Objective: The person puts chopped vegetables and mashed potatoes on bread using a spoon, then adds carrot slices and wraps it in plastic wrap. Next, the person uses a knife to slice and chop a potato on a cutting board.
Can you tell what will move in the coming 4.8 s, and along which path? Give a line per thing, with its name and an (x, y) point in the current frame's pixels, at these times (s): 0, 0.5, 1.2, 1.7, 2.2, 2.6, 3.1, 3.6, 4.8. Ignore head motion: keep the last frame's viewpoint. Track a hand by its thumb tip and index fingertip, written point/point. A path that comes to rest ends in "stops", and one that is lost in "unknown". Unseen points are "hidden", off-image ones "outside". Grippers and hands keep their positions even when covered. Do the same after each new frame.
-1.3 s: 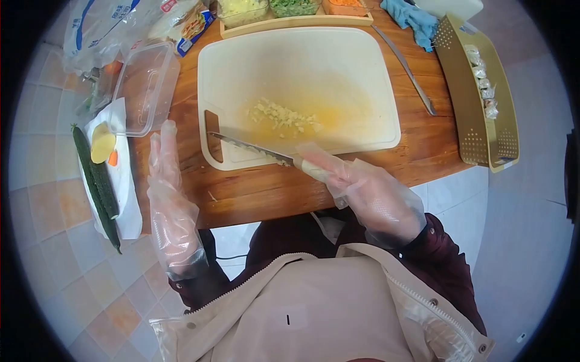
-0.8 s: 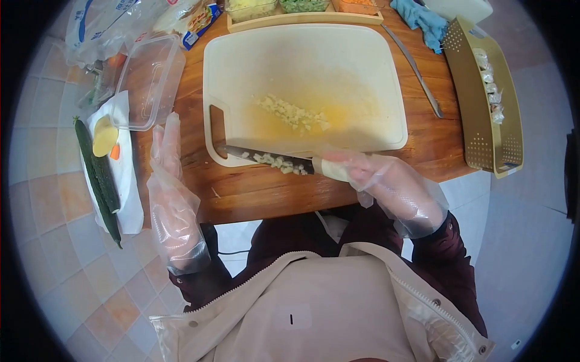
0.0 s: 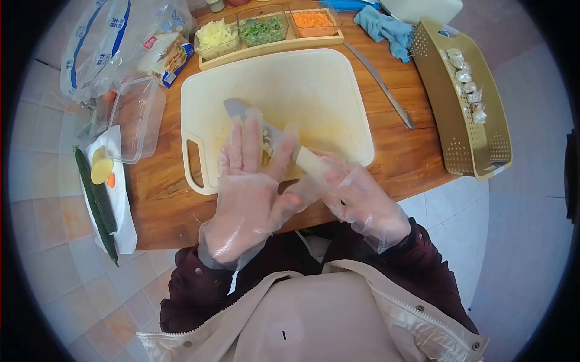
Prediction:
kitchen knife with cream handle: (288, 147) (308, 160) (299, 167) (304, 164) (348, 157) (349, 144) (314, 121) (299, 130) (289, 131)
left hand: (310, 199)/(287, 135) (293, 173)/(268, 119) (287, 200)/(273, 141) (283, 187)/(274, 138) (204, 153)/(223, 122) (177, 117)/(219, 95) (179, 116)/(223, 93) (201, 169)/(205, 150) (267, 192)/(253, 120)
right hand: (331, 185)/(311, 147) (370, 195)/(332, 167) (351, 199)/(324, 175) (363, 193)/(343, 173) (397, 196)/(387, 168) (391, 183)/(376, 149) (363, 158)/(347, 132) (359, 141)/(340, 121) (345, 162)/(324, 146)

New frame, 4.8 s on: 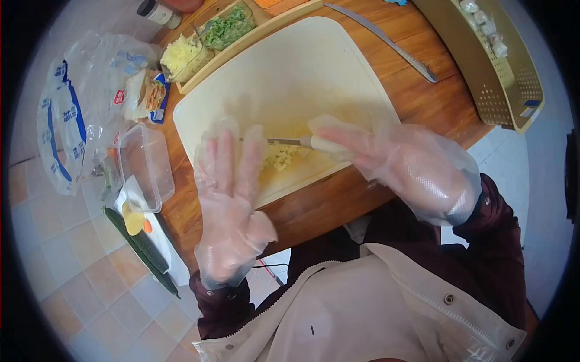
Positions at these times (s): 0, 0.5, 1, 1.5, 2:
kitchen knife with cream handle: (292, 142) (306, 148) (309, 143) (278, 177) (301, 166)
pile of chopped potato: (276, 157) (279, 160) (279, 160) (270, 160) (289, 148)
left hand: (287, 220)/(250, 139) (309, 228)/(256, 145) (290, 227)/(247, 148) (220, 183)/(203, 134) (249, 128)/(242, 85)
right hand: (367, 163)/(338, 145) (381, 165)/(353, 135) (386, 167)/(356, 137) (350, 202)/(313, 169) (360, 184)/(328, 156)

